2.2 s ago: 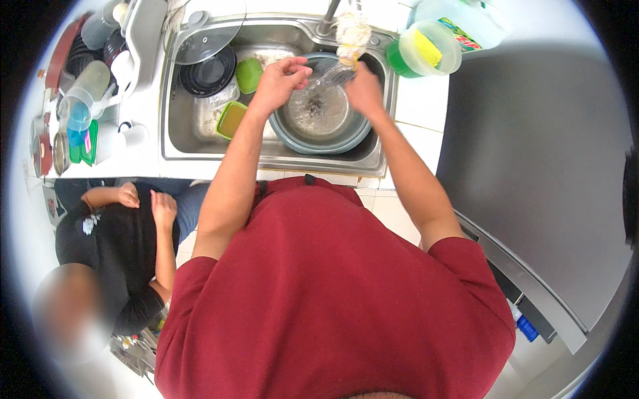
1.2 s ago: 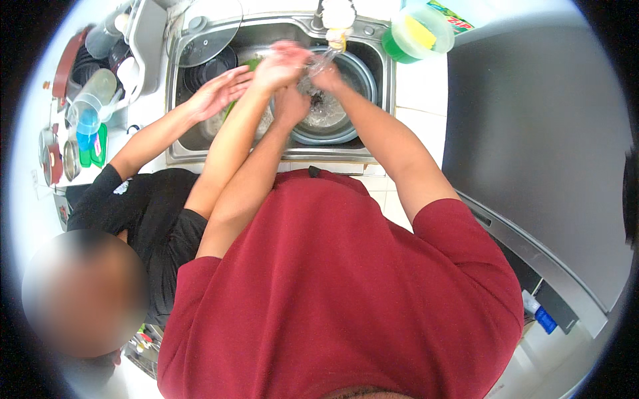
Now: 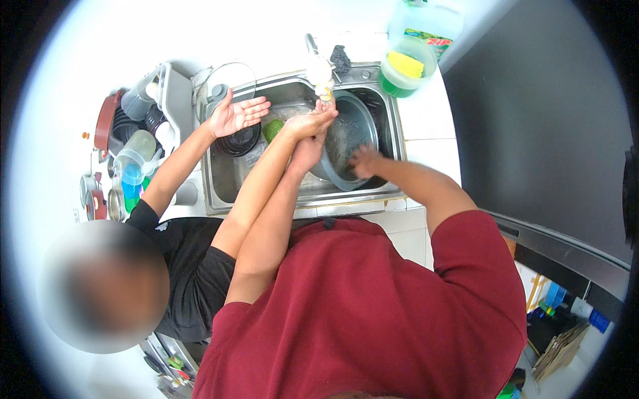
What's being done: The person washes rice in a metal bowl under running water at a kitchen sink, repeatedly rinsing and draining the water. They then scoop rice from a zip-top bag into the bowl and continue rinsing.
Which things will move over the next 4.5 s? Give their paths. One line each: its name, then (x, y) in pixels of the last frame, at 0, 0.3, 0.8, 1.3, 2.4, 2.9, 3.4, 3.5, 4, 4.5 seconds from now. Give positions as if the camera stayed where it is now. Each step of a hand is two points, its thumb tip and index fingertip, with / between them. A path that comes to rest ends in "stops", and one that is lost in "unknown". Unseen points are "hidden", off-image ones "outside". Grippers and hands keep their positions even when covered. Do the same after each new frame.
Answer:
metal bowl with gray rim: (342, 138) (338, 142) (319, 139) (352, 150) (341, 127) (330, 144) (326, 149) stops
left hand: (324, 127)/(321, 107) (325, 123)/(319, 129) (331, 142)/(321, 143) (364, 191)/(365, 187) (328, 163)/(323, 153) (287, 147)/(285, 145) (271, 120)/(277, 129) (281, 134)/(278, 131) (282, 161)/(287, 161) (280, 167)/(282, 154)
right hand: (352, 168)/(349, 162) (334, 117)/(338, 111) (336, 138)/(338, 138) (347, 153)/(343, 154) (356, 145)/(356, 142) (359, 154)/(374, 148) (341, 147)/(341, 152) (320, 158)/(320, 149) (316, 162)/(307, 153) (351, 145)/(339, 138)

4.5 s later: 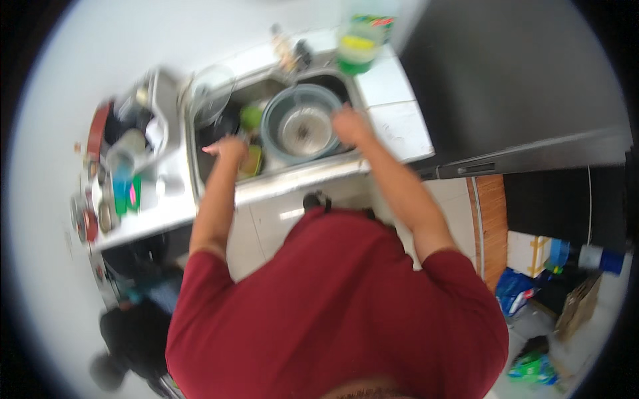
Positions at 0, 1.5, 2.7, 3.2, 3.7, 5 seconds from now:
zip-top bag of rice: hidden (544, 85) (537, 78) (554, 98) (550, 196) (404, 100)
left hand: (261, 146)/(261, 138) (522, 166)/(517, 162) (539, 78)/(535, 75) (556, 95)/(550, 99) (547, 193)/(539, 194) (400, 94)/(387, 92)
right hand: (319, 109)/(309, 109) (524, 201)/(522, 201) (536, 214)/(532, 216) (542, 175)/(538, 178) (527, 183)/(518, 190) (419, 100)/(418, 97)

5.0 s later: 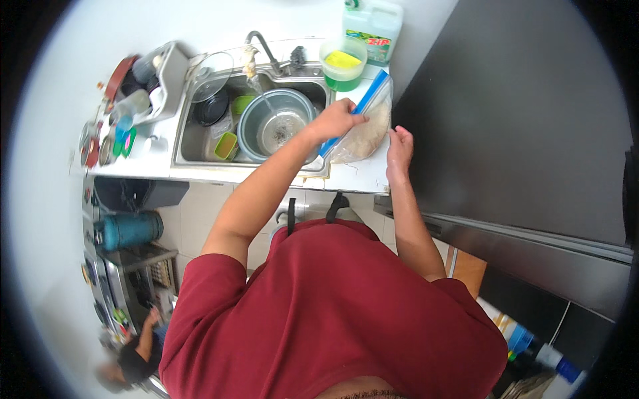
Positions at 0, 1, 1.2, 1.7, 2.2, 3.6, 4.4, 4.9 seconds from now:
zip-top bag of rice: (361, 125) (361, 135) (359, 136) (360, 134) (363, 122) (383, 119) (383, 119) (364, 124)
white measuring cup: (157, 98) (157, 98) (157, 98) (157, 98) (157, 98) (141, 83) (205, 97) (338, 75)
left hand: (363, 119)/(354, 113) (379, 125)/(372, 113) (373, 120)/(365, 110) (371, 107)/(362, 111) (333, 71)/(327, 75) (143, 86)/(133, 74) (236, 128)/(240, 82) (364, 67)/(371, 52)
right hand: (392, 130)/(396, 127) (383, 112)/(375, 116) (378, 115)/(369, 117) (376, 103)/(372, 118) (410, 124)/(409, 139) (235, 158)/(242, 153) (290, 123)/(277, 134) (382, 98)/(392, 103)

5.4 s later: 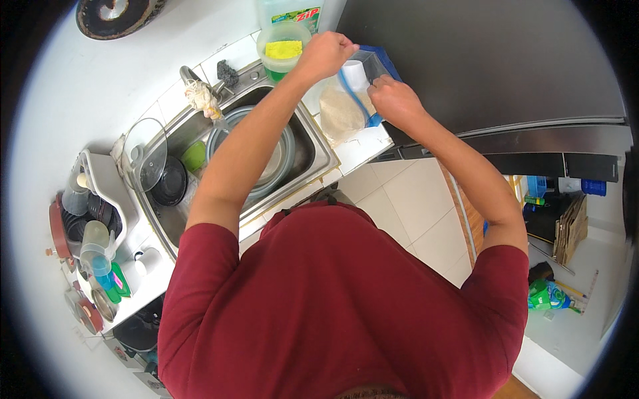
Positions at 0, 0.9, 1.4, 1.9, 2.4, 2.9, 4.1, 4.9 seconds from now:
zip-top bag of rice: (351, 100) (349, 105) (352, 112) (351, 104) (354, 115) (348, 113) (348, 113) (352, 95)
white measuring cup: (354, 75) (348, 89) (356, 91) (349, 89) (359, 95) (325, 81) (321, 101) (353, 93)
left hand: (347, 45)/(342, 45) (316, 81)/(328, 82) (314, 67)/(321, 64) (318, 67)/(329, 75) (345, 70)/(346, 62) (286, 121)/(286, 118) (296, 163)/(295, 157) (323, 81)/(327, 75)
right hand: (376, 97)/(378, 96) (371, 103)/(367, 105) (377, 104)/(372, 108) (362, 105)/(357, 107) (381, 113)/(375, 114) (367, 104)/(359, 106) (345, 136)/(350, 134) (360, 97)/(356, 101)

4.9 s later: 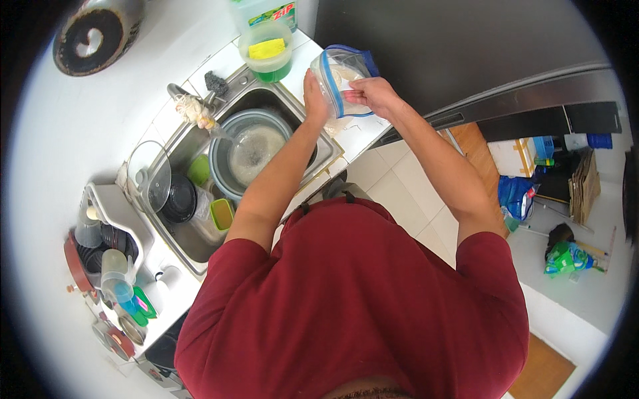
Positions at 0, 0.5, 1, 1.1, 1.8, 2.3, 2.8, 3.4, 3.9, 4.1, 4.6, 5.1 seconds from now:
zip-top bag of rice: (342, 82) (349, 84) (341, 88) (341, 88) (341, 88) (341, 88) (342, 87) (345, 93) (344, 96) (342, 92) (344, 84) (344, 84)
white measuring cup: (342, 80) (344, 75) (334, 60) (310, 68) (271, 152) (294, 84) (340, 86) (342, 78) (344, 76) (348, 67) (275, 121) (274, 157)
left hand: (311, 73)/(314, 67) (339, 93)/(317, 83) (307, 95)/(295, 88) (299, 122)/(289, 115) (263, 197)/(258, 192) (283, 150)/(283, 147) (302, 76)/(311, 70) (330, 87)/(309, 81) (323, 77)/(314, 67) (314, 69)/(304, 68) (263, 170)/(266, 177) (253, 180)/(259, 188)
right hand: (351, 82)/(347, 87) (368, 89)/(363, 92) (376, 74)/(366, 77) (354, 77)/(344, 81) (295, 165)/(295, 164) (332, 117)/(331, 114) (343, 101)/(346, 100) (364, 90)/(360, 92) (371, 87)/(366, 89) (379, 81)/(373, 82) (295, 128)/(296, 132) (294, 168)/(294, 165)

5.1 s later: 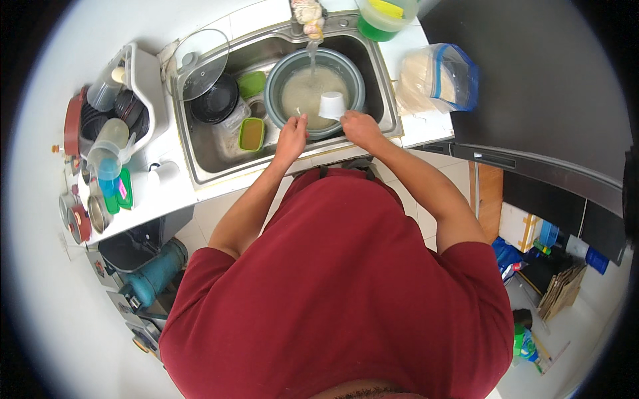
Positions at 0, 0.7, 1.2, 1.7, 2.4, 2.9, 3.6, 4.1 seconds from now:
white measuring cup: (332, 106) (457, 76) (438, 68) (433, 66) (428, 69) (453, 76) (341, 87) (335, 99)
left hand: (304, 116)/(303, 126) (458, 57)/(459, 43) (453, 51)/(449, 38) (414, 69)/(411, 60) (408, 60)/(415, 59) (372, 57)/(376, 60) (291, 124)/(299, 128) (327, 120)/(327, 118)
right hand: (346, 125)/(346, 124) (461, 92)/(460, 91) (450, 84)/(450, 83) (442, 85)/(444, 86) (446, 86)/(440, 89) (473, 105)/(466, 103) (352, 111)/(353, 113) (349, 124)/(350, 123)

